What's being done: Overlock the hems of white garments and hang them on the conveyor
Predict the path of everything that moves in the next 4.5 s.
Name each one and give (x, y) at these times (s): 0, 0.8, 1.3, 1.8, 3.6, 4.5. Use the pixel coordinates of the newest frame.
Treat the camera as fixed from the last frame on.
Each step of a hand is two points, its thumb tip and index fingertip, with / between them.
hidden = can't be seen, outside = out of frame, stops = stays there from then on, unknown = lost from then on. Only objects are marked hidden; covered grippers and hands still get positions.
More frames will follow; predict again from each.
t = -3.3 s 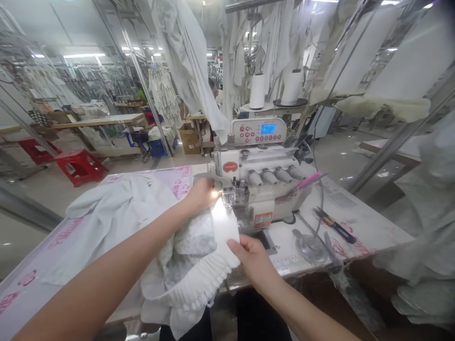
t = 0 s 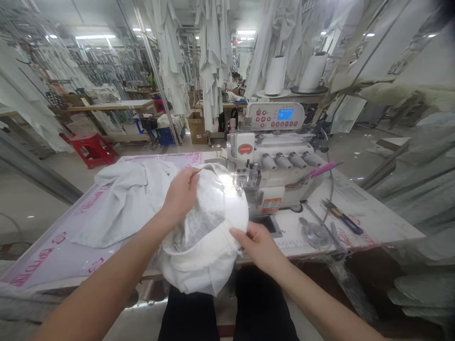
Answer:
white garment with elastic waistband: (181, 218) (184, 258) (182, 250) (183, 241) (183, 248) (184, 229)
right hand: (233, 231)/(234, 241) outside outside (231, 326)/outside (232, 325)/outside (227, 308)/(238, 330)

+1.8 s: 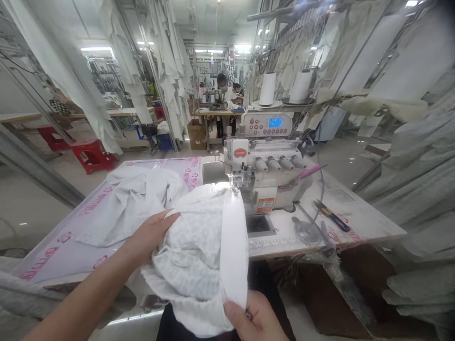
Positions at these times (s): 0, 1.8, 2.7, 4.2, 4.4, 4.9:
white garment with elastic waistband: (185, 232) (186, 238) (185, 224) (187, 220) (185, 222) (185, 210)
left hand: (183, 211)/(187, 210) outside unknown
right hand: (227, 301)/(220, 325) (228, 300)/(231, 325) (224, 291)/(233, 312) (229, 256)/(236, 274) (229, 241)/(231, 257) (227, 226)/(228, 241)

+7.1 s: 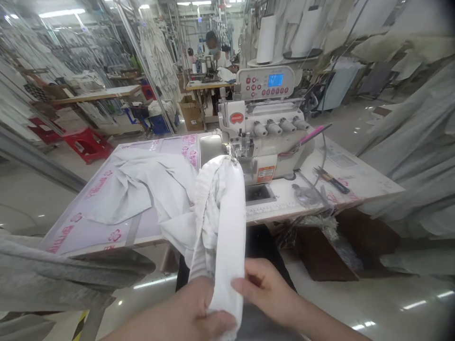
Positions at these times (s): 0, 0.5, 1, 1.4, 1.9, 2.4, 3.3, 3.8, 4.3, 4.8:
white garment with elastic waistband: (192, 208) (188, 204) (177, 201) (175, 202) (181, 195) (179, 186) (183, 210) (179, 199) (183, 198) (175, 181)
left hand: (234, 316)/(223, 328) (187, 215)/(192, 199) (115, 192)/(121, 184) (201, 187)/(197, 191) (188, 167)/(183, 178) (190, 141)/(192, 145) (233, 302)/(233, 309) (206, 198)/(203, 205) (170, 178)/(168, 192) (173, 136)/(176, 145)
right hand: (234, 284)/(244, 294) (251, 255)/(246, 271) (220, 253)/(216, 265) (229, 255)/(226, 265) (230, 239)/(235, 252) (229, 194)/(240, 207) (229, 260)/(233, 276) (231, 246)/(228, 261) (233, 242)/(228, 250) (229, 189)/(234, 203)

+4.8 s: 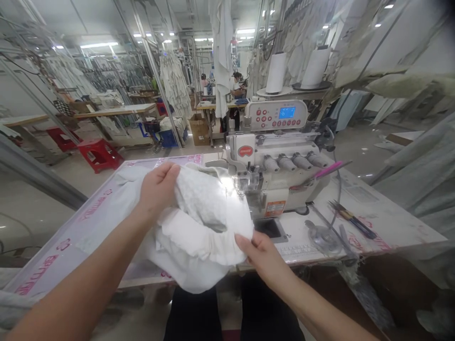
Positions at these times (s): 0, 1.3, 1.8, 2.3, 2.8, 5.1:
right hand: (237, 236)/(241, 252) (247, 192)/(251, 197) (233, 219)/(247, 237) (235, 231)/(239, 252) (244, 213)/(251, 234) unknown

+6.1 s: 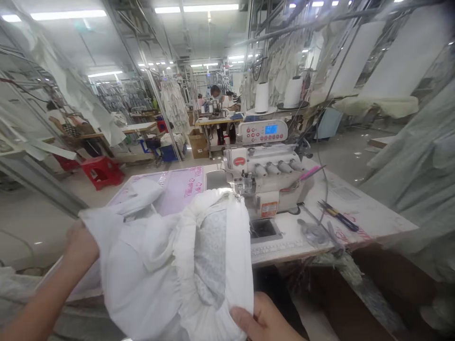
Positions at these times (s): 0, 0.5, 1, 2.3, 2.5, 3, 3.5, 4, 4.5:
white garment with elastic waistband: (174, 256) (183, 239) (189, 238) (186, 248) (186, 241) (186, 233) (179, 219) (187, 223) (178, 226)
left hand: (114, 224)/(114, 220) (206, 229)/(204, 237) (194, 214)/(189, 225) (225, 266)/(227, 259) (216, 243)/(210, 233) (198, 215)/(187, 228) (218, 211)/(217, 214) (234, 261)/(233, 276) (207, 229)/(202, 235)
right hand: (233, 314)/(228, 328) (232, 310)/(240, 333) (236, 283)/(236, 302) (240, 311)/outside (238, 303)/(241, 329) (239, 272)/(247, 294) (233, 217)/(238, 231) (234, 248)/(242, 267) (234, 251)/(244, 271)

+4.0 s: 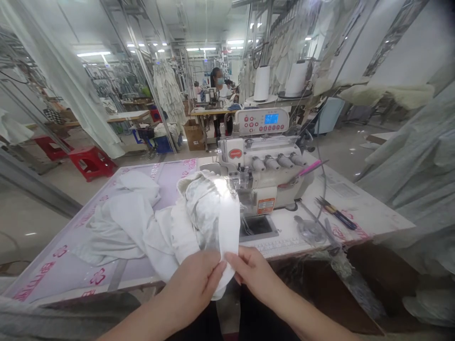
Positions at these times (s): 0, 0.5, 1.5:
white garment with elastic waistband: (174, 223) (166, 224) (161, 208)
left hand: (226, 264)/(225, 280) (199, 227)/(194, 233) (208, 215)/(228, 202)
right hand: (227, 250)/(235, 270) (226, 254)/(237, 274) (246, 224)/(238, 233)

